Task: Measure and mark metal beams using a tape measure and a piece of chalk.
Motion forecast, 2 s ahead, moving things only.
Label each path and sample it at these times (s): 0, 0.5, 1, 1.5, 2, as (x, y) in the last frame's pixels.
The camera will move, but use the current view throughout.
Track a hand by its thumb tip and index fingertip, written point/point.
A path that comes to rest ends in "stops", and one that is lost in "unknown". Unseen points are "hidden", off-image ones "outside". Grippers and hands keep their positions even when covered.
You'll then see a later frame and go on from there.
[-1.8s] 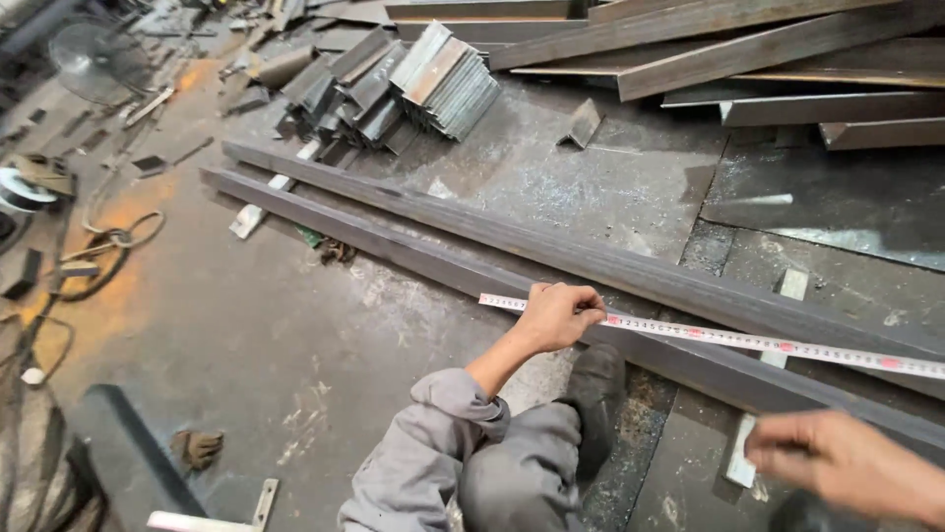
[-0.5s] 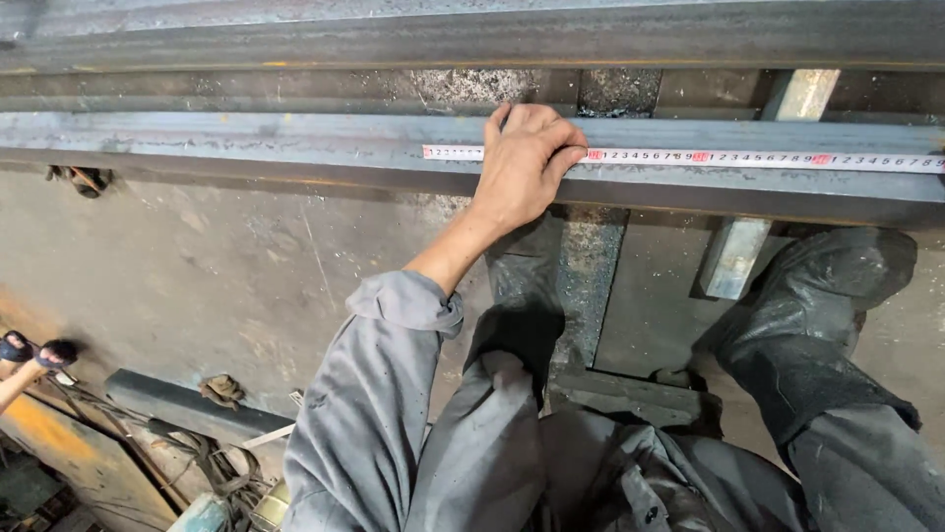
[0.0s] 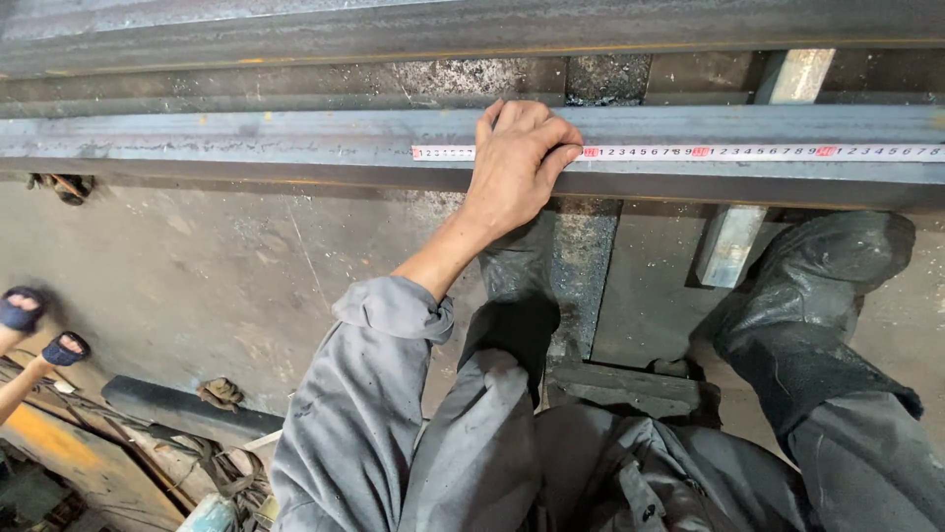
white tape measure with red markings: (700, 152) (700, 149) (824, 156) stops

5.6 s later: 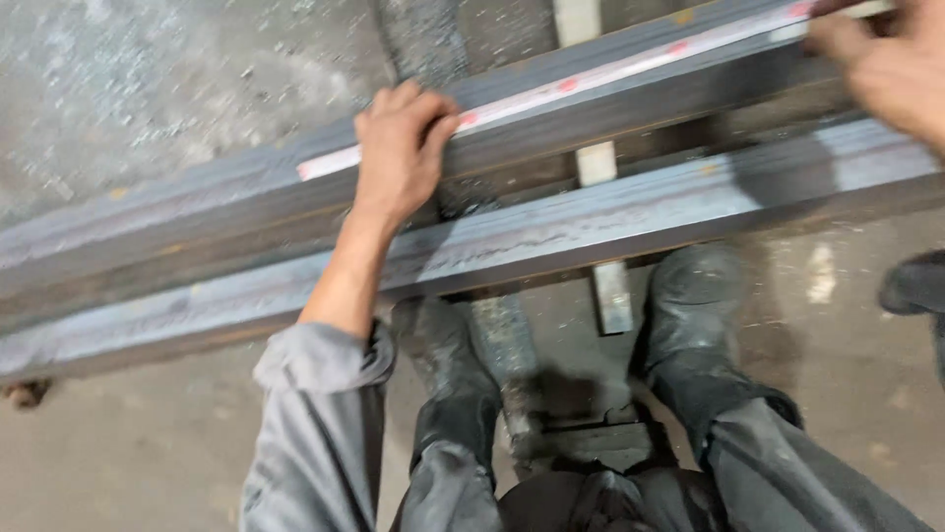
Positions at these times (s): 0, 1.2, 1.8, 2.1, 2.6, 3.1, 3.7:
white tape measure with red markings: (567, 86) (569, 93) (568, 91) (569, 92) (568, 93) (597, 83) outside
white chalk stick: (845, 16) (858, 6) outside outside outside outside hidden
right hand: (813, 30)/(813, 27) (849, 19)/(838, 16) (835, 12)/(828, 2) (839, 7)/outside (834, 14)/(825, 6) (939, 33)/(931, 27) outside

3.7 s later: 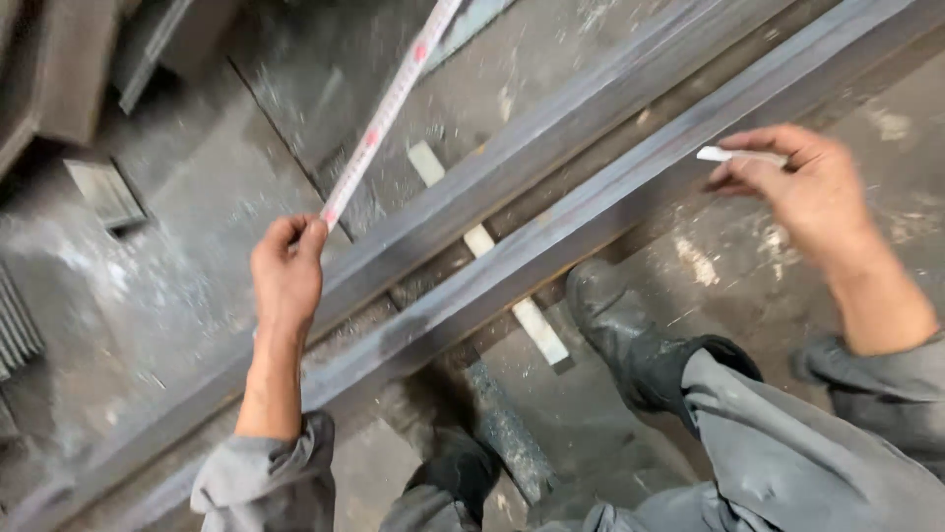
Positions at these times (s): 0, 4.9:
white tape measure with red markings: (387, 112) (572, 73)
left hand: (321, 227)/(321, 224) (509, 126)/(508, 127)

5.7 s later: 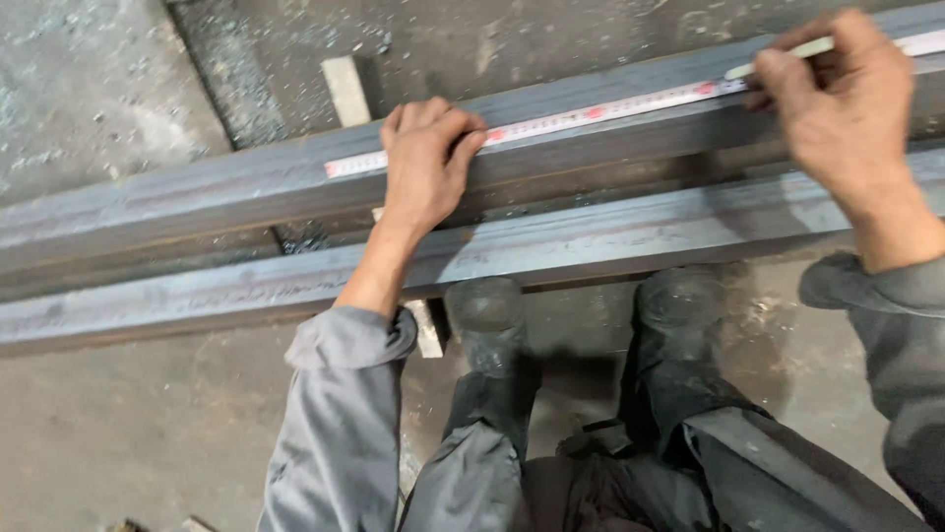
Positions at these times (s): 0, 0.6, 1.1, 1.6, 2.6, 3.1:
white tape measure with red markings: (595, 114) (649, 97) (649, 100) (650, 99) (701, 89) (701, 88)
white chalk stick: (783, 58) (800, 56) (819, 46) (831, 49) (895, 34) (885, 36)
right hand: (776, 55)/(780, 57) (771, 61)/(786, 63) (795, 51)/(807, 53) (807, 55)/(819, 59) (867, 45)/(879, 39) (854, 47)/(869, 39)

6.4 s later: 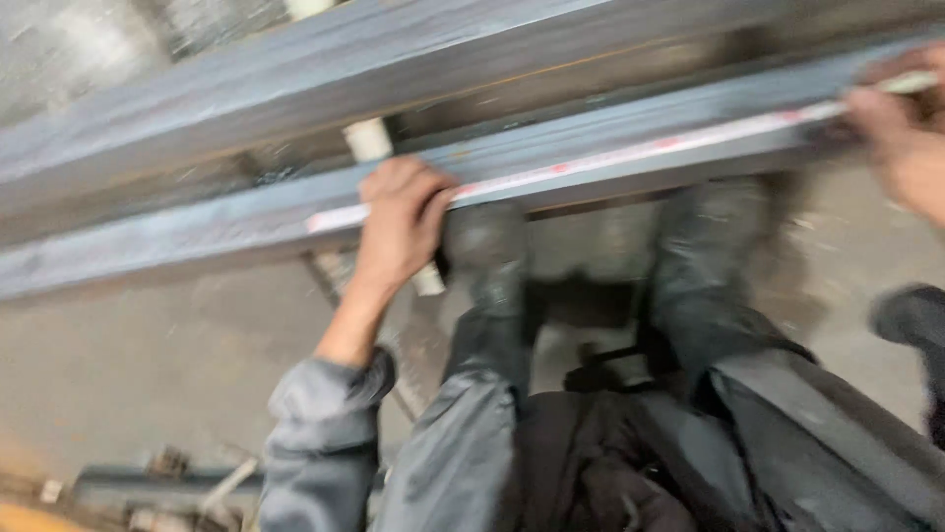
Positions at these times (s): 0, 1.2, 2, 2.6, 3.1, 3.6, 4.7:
white tape measure with red markings: (613, 157) (658, 160) (660, 158) (659, 158) (659, 154) outside outside
white chalk stick: (898, 84) (843, 127) (840, 124) (842, 123) outside (940, 102) hidden
left hand: (452, 195)/(450, 186) (460, 198)/(457, 190) (462, 199)/(457, 191) (461, 198)/(458, 191) (459, 197)/(457, 188) (588, 22)/(584, 15) outside
right hand: (867, 105)/(878, 94) (816, 135)/(833, 129) (810, 131)/(829, 126) (814, 134)/(825, 127) (921, 113)/(928, 107) (923, 102)/(929, 93) unknown

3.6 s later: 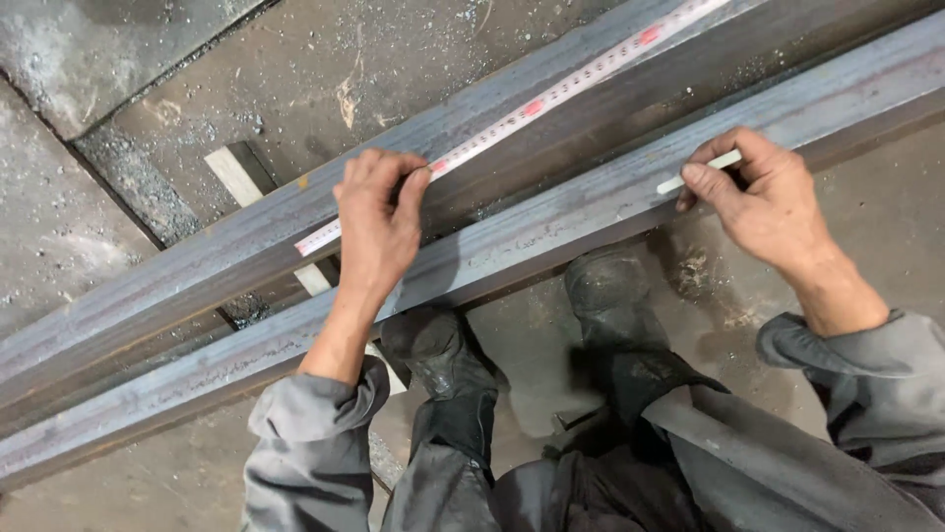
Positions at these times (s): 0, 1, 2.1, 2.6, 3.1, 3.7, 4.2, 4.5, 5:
white tape measure with red markings: (533, 109) (655, 331) outside outside outside outside outside stops
white chalk stick: (700, 171) hidden hidden hidden outside outside outside outside outside
left hand: (424, 176)/(422, 172) (633, 353)/(607, 318) (623, 57)/(619, 51) (632, 58)/(628, 57) (630, 51)/(626, 46) (644, 43)/(641, 37) stops

